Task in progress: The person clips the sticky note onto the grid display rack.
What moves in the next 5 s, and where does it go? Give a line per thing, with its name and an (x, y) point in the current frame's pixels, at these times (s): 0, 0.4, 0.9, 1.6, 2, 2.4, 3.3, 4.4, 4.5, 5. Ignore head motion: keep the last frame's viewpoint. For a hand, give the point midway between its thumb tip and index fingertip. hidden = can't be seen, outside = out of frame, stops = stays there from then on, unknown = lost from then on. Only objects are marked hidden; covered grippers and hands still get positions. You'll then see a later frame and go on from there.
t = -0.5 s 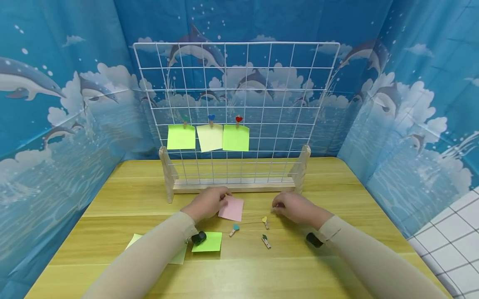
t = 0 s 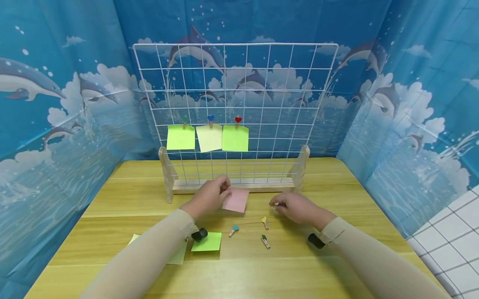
pink sticky note: (236, 200) (241, 195) (248, 183) (257, 160) (261, 151) (260, 146) (262, 138) stops
purple heart clothespin: (278, 203) hidden hidden (283, 189) (284, 178) (286, 170) (284, 148) (275, 125) (274, 124) (270, 124)
left hand: (239, 191) (240, 184) (248, 175) (256, 154) (259, 143) (260, 137) (263, 127) stops
right hand: (280, 206) (282, 209) (283, 205) (288, 188) (291, 178) (293, 169) (292, 147) (283, 123) (282, 122) (279, 121)

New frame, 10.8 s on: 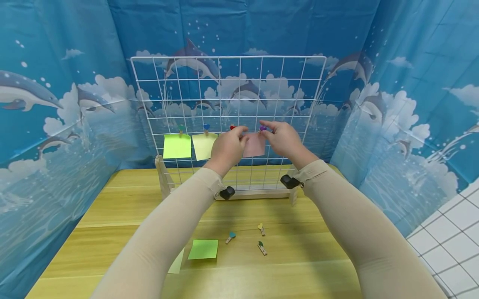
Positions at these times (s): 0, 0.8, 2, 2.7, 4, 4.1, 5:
left hand: (257, 133) (247, 138) (219, 174) (205, 192) (166, 226) (164, 230) (150, 245)
right hand: (267, 125) (270, 128) (271, 169) (265, 191) (263, 222) stops

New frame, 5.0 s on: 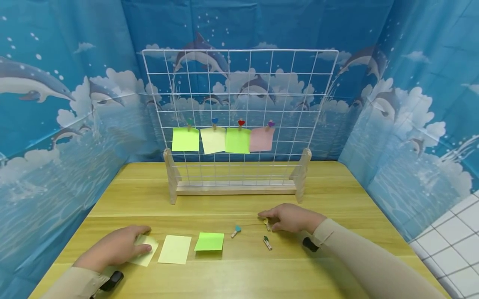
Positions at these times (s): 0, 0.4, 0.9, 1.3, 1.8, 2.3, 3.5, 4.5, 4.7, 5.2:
pale yellow sticky note: (144, 251) (144, 251) (144, 251) (145, 252) (145, 252) (145, 252) (141, 254) (140, 254) (142, 247) (162, 232)
yellow heart clothespin: (267, 224) (267, 224) (267, 224) (267, 224) (267, 224) (267, 224) (268, 225) (269, 224) (273, 222) (277, 218)
left hand: (159, 238) (159, 239) (160, 241) (160, 243) (159, 244) (158, 245) (153, 245) (152, 240) (155, 230) (163, 220)
right hand: (271, 222) (271, 223) (271, 224) (271, 225) (272, 226) (272, 227) (274, 226) (276, 226) (279, 225) (283, 221)

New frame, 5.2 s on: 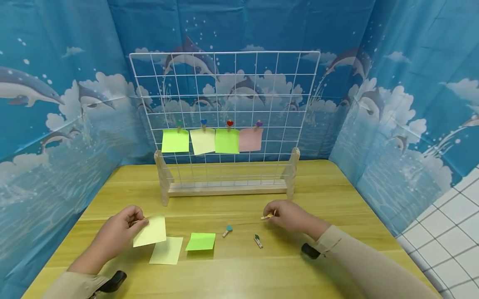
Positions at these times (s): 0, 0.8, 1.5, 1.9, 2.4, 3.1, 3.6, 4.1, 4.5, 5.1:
pale yellow sticky note: (150, 232) (183, 213) (218, 191) (237, 178) (254, 167) (268, 157) (274, 150) (276, 148) (279, 147) (278, 141)
yellow heart clothespin: (267, 217) (272, 205) (275, 195) (279, 187) (286, 174) (293, 162) (295, 156) (295, 149) (294, 145) (291, 138)
left hand: (153, 221) (181, 203) (222, 178) (239, 165) (258, 153) (271, 139) (275, 133) (276, 130) (278, 129) (282, 127)
right hand: (273, 219) (280, 205) (284, 196) (288, 186) (295, 174) (302, 160) (305, 155) (305, 149) (304, 144) (302, 137)

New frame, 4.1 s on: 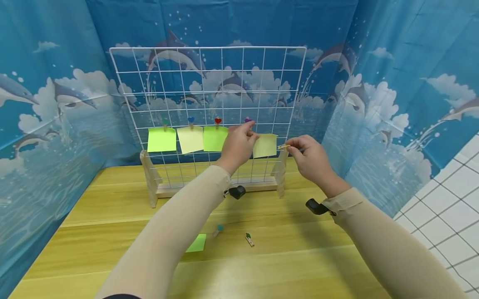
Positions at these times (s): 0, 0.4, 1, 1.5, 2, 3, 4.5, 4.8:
pale yellow sticky note: (265, 145) (268, 145) (267, 138) stops
yellow heart clothespin: (284, 146) (282, 142) (280, 135) (277, 130) (276, 123) (271, 121) stops
right hand: (294, 146) (293, 141) (290, 134) (287, 130) (286, 122) (280, 120) (277, 119) (276, 118)

